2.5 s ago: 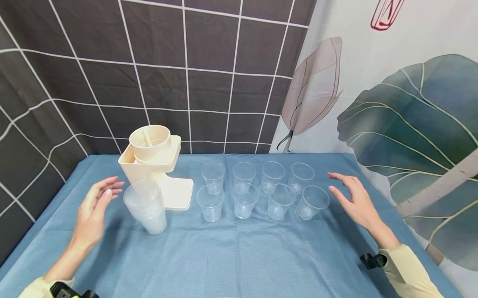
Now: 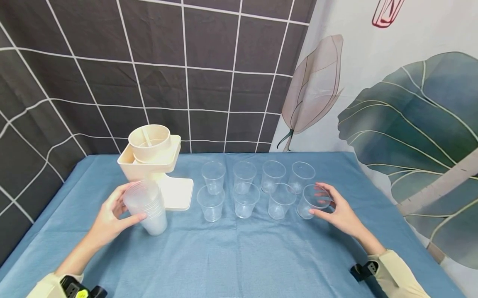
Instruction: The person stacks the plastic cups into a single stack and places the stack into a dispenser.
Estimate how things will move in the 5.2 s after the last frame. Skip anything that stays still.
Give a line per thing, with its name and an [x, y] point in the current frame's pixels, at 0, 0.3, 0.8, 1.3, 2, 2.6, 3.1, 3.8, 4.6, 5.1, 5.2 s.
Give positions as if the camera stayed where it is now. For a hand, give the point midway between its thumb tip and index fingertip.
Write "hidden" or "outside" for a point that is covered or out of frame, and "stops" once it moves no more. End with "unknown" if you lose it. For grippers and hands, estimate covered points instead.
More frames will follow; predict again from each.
clear plastic cup: [313, 202] [313, 202] [314, 199] [315, 195] [320, 184] [317, 179] [306, 176] [281, 175] [262, 169] [251, 163] [248, 162]
right hand: [317, 198] [317, 197] [318, 194] [319, 189] [323, 180] [320, 176] [309, 172] [282, 172] [263, 166] [251, 159] [248, 158]

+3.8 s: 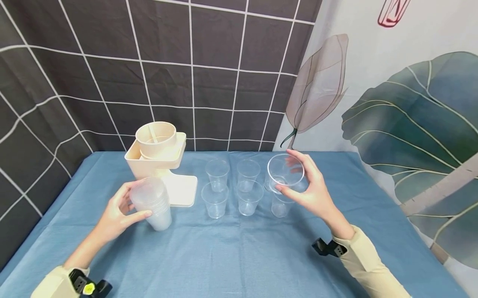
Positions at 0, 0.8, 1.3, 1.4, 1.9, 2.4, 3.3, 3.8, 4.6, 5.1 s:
clear plastic cup: [285, 173] [267, 167] [256, 160] [253, 159] [235, 158] [216, 160] [193, 155] [184, 156] [164, 163] [154, 172]
right hand: [286, 170] [267, 164] [256, 156] [253, 156] [236, 155] [216, 157] [194, 153] [183, 152] [166, 159] [159, 169]

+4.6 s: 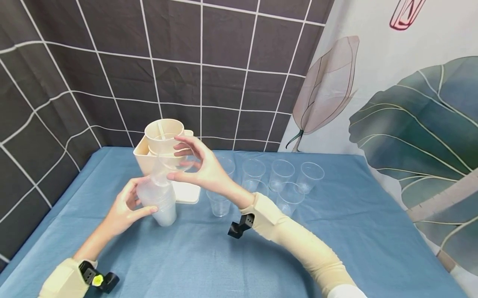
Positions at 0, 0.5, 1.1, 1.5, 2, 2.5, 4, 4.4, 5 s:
clear plastic cup: [172, 160] [163, 168] [155, 178] [154, 185] [153, 189] stops
right hand: [174, 156] [167, 166] [161, 173] [158, 176] [155, 179] [155, 183] [158, 184] [158, 185] [172, 185]

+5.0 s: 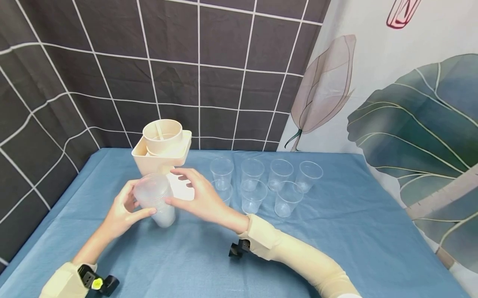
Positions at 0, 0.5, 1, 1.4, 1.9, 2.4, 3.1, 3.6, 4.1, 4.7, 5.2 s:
right hand: [170, 186] [187, 184] [207, 183] [223, 179] [237, 177] [257, 174] [280, 167] [298, 164] [310, 162] [319, 164] [317, 167]

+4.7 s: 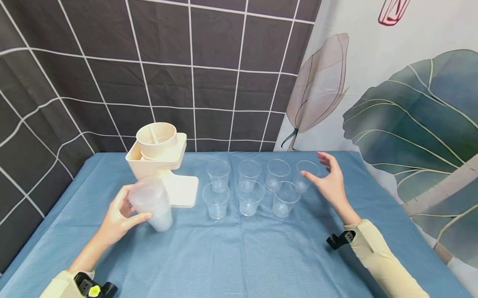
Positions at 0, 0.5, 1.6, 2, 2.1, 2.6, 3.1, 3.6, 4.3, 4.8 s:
clear plastic cup: [305, 175] [305, 175] [305, 175] [306, 175] [306, 175] [309, 170] [308, 167] [303, 163] [294, 158] [280, 159]
right hand: [315, 163] [314, 166] [311, 169] [311, 169] [311, 169] [314, 163] [312, 159] [306, 155] [296, 152] [282, 153]

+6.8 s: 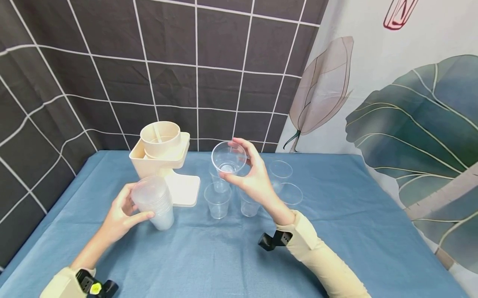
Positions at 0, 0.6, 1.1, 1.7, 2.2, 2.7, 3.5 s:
clear plastic cup: [229, 159] [211, 161] [198, 159] [188, 160] [175, 160] [163, 166] [153, 174]
right hand: [229, 157] [212, 159] [199, 157] [188, 158] [176, 158] [164, 165] [156, 170]

